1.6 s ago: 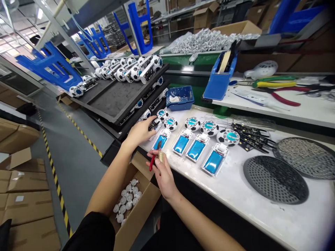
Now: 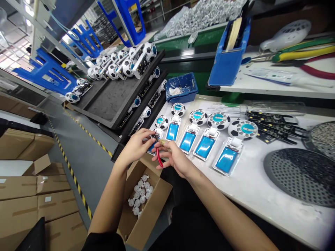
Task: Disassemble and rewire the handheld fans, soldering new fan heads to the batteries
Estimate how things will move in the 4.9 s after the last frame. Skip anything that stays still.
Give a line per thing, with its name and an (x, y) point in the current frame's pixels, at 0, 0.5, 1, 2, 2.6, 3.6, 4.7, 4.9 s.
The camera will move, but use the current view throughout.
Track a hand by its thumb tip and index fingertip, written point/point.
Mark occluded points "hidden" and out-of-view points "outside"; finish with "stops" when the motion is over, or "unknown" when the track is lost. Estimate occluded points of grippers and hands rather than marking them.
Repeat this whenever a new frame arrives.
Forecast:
black circuit board: (153, 137) (155, 138) (151, 132) (151, 134) (152, 134) (150, 134) (137, 130) (143, 133)
red-handled wire cutters: (159, 155) (163, 154) (158, 154) (161, 149) (163, 148) (156, 151) (159, 147) (160, 148)
left hand: (155, 138)/(158, 134) (156, 138)/(158, 134) (153, 136)/(151, 124) (154, 138)/(156, 128) (155, 138)/(157, 128) (151, 139)/(152, 129) (141, 129)/(144, 125) (152, 132)/(151, 130)
right hand: (163, 142)/(155, 147) (163, 142)/(158, 147) (159, 143)/(154, 146) (159, 141)/(157, 146) (161, 139)/(157, 144) (155, 140)/(150, 141) (159, 136)/(156, 143) (158, 138)/(156, 145)

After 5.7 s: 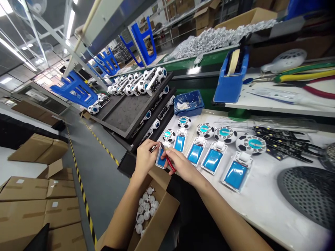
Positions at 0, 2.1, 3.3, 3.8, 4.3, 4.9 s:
black circuit board: (153, 148) (157, 147) (156, 146) (144, 166) (207, 192) outside
red-handled wire cutters: (169, 160) hidden (172, 156) (286, 189) hidden outside
left hand: (158, 145)/(161, 145) (161, 146)/(161, 147) (161, 144)/(162, 144) (157, 166)/(157, 167) unknown

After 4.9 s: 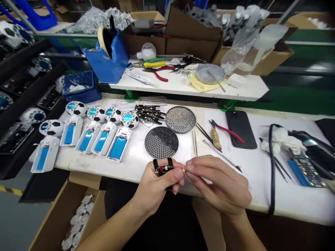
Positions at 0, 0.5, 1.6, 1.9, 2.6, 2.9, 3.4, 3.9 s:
black circuit board: (163, 168) (170, 171) (161, 176) (163, 176) (125, 184) (29, 168) (46, 133) (3, 153)
soccer-ball handheld fan with blue battery: (124, 135) (124, 135) (124, 135) (124, 135) (124, 135) (124, 135) (124, 135) (117, 133)
soccer-ball handheld fan with blue battery: (49, 143) (49, 143) (49, 143) (49, 143) (49, 143) (47, 144) (59, 120) (56, 120)
left hand: (183, 170)/(185, 171) (180, 173)/(188, 162) (171, 177)/(183, 164) (170, 179)/(179, 160) (130, 181)/(142, 168) (39, 163)/(36, 154) (51, 134)/(51, 126) outside/(27, 134)
right hand: (190, 174)/(188, 171) (190, 174)/(186, 171) (175, 177)/(168, 173) (173, 176)/(169, 171) (151, 180)/(148, 176) (107, 180)/(105, 178) (110, 165)/(108, 154) (95, 158)/(93, 146)

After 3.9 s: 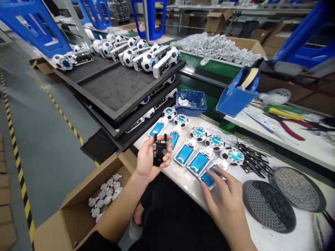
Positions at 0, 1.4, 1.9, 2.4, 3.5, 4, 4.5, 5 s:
soccer-ball handheld fan with blue battery: (220, 167) (259, 194) (294, 222) (269, 227) (222, 205) (223, 201) stops
round tray of silver screws: (298, 189) (298, 189) (298, 189) (298, 189) (290, 216) (291, 218) (286, 215) (304, 221)
left hand: (157, 136)/(173, 141) (310, 235)/(271, 203) (322, 221)/(305, 226) (297, 241)/(281, 228) (238, 216)/(230, 206) (240, 210)/(232, 203) (238, 210)/(232, 202) (237, 210)/(231, 203)

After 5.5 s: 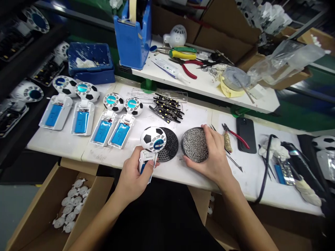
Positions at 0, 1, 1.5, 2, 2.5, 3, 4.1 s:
soccer-ball handheld fan with blue battery: (149, 155) (149, 155) (130, 161) (148, 158) (157, 145) stops
round tray of black screws: (165, 144) (165, 144) (166, 144) (207, 116) (205, 113) stops
black smartphone: (246, 135) (246, 135) (246, 135) (246, 135) (248, 136) (262, 136) (247, 134)
left hand: (153, 160)/(152, 154) (154, 158)/(152, 155) (135, 165)/(136, 154) (153, 160)/(155, 154) (164, 148)/(162, 145) (164, 147)/(161, 143) (167, 148)/(162, 144)
right hand: (185, 157)/(202, 126) (185, 158)/(202, 129) (156, 158)/(171, 121) (196, 124)/(220, 101) (250, 127)/(261, 127) (265, 132)/(260, 131) (262, 125)/(257, 124)

